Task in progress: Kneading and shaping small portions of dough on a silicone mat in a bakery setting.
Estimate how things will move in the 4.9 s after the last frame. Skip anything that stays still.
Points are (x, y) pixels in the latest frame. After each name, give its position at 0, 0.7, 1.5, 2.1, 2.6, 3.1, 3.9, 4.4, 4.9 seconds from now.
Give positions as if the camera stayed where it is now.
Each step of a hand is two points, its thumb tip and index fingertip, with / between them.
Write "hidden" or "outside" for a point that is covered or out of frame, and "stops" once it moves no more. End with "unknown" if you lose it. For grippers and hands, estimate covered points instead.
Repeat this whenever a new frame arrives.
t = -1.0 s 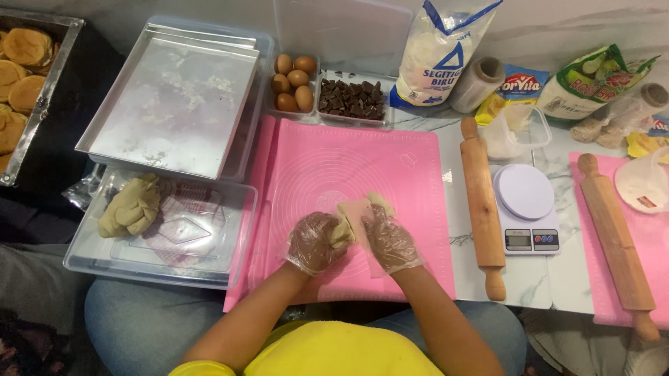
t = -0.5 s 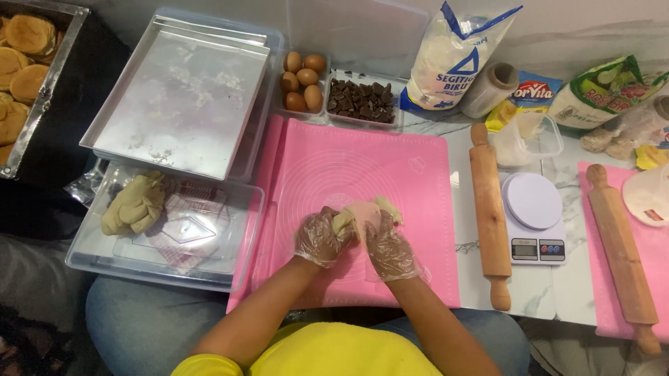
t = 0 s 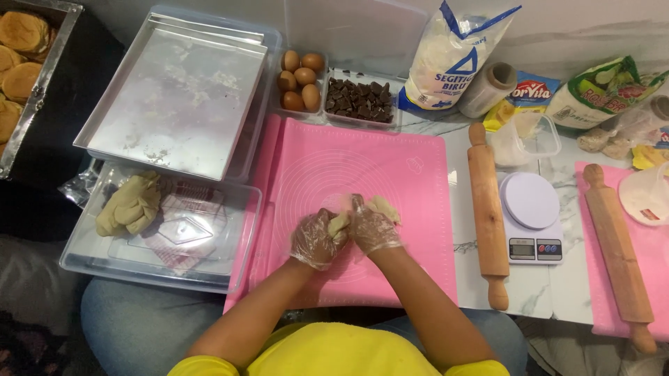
pink plastic dough scraper: (352, 217) (357, 222) (350, 229) (334, 215) (345, 220) (346, 233) (331, 241) (335, 233) (341, 223)
log of pale dough: (351, 219) (351, 225) (353, 228) (358, 219) (341, 238) (343, 233) (352, 223) (352, 223) (335, 234)
left hand: (342, 227)/(333, 222) (352, 234)/(342, 225) (341, 235)/(334, 227) (337, 244)/(332, 239) (345, 251)/(332, 235) (325, 254)/(325, 236) (320, 257)/(320, 244) (314, 260)/(314, 237) (309, 255)/(304, 235)
right hand: (345, 215)/(353, 205) (363, 229)/(367, 212) (346, 228)/(358, 209) (334, 222)/(337, 203) (342, 214)/(355, 200) (340, 232)/(357, 213) (328, 224)/(332, 221) (319, 227)/(326, 218) (338, 218)/(358, 200)

